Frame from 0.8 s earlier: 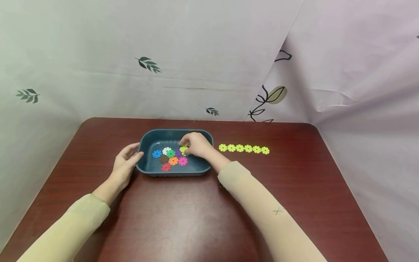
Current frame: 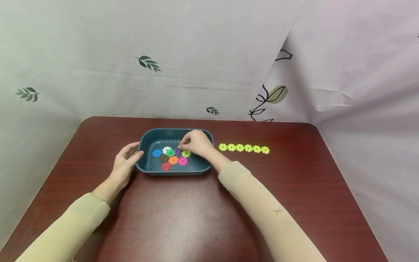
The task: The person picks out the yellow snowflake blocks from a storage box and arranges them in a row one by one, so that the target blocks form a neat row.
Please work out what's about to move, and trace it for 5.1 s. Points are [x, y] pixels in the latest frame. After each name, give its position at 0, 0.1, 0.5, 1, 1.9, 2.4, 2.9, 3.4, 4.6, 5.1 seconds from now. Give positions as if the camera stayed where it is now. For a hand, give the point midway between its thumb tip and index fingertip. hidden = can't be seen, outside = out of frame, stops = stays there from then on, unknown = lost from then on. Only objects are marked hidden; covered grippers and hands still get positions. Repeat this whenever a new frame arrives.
yellow snowflake block: [181, 148] [180, 147] [180, 144] [184, 141] [212, 137] [230, 138] [247, 140] [261, 146] [274, 151] [274, 150]
right hand: [175, 147] [175, 146] [175, 142] [180, 138] [210, 133] [229, 134] [248, 136] [263, 142] [276, 148] [275, 147]

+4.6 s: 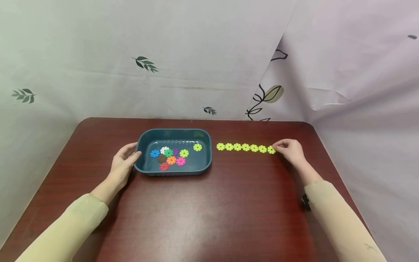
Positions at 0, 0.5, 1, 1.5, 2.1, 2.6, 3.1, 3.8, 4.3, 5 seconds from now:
right hand: [273, 147] [272, 146] [271, 146] [269, 143] [254, 135] [235, 131] [219, 132] [197, 136] [186, 140] [179, 151]

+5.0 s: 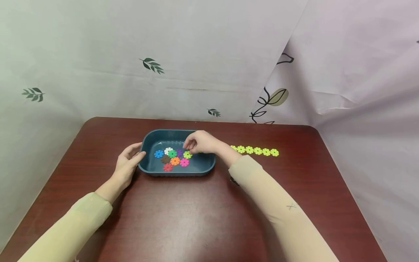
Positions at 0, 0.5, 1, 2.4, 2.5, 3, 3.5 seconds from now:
yellow snowflake block: [188, 154] [188, 154] [188, 154] [187, 151] [186, 150] [191, 143] [212, 137]
right hand: [182, 152] [181, 154] [181, 156] [180, 150] [180, 149] [186, 141] [207, 134]

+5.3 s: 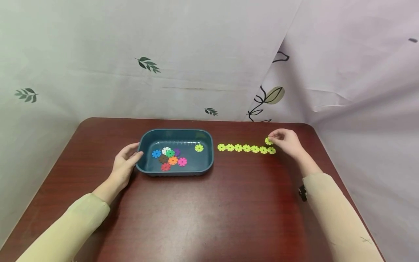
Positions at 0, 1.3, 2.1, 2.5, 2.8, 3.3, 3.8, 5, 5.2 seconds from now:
yellow snowflake block: [269, 141] [280, 150] stops
right hand: [268, 138] [279, 149] [278, 149] [279, 148] [278, 146] [269, 139] [254, 136] [220, 138] [215, 137]

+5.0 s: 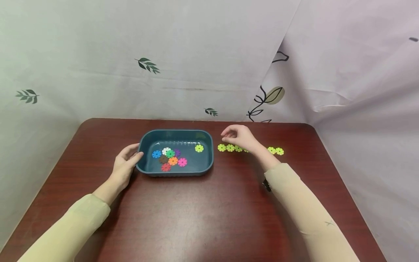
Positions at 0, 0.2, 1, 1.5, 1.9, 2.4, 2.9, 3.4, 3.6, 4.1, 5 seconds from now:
yellow snowflake block: [199, 148] [199, 148] [199, 148] [199, 148] [199, 150] [197, 151] [196, 151] [196, 151] [195, 152] [195, 153] [191, 153]
right hand: [220, 138] [215, 138] [197, 141] [193, 147] [193, 151] [190, 152] [189, 150] [190, 153] [189, 154] [189, 155] [185, 153]

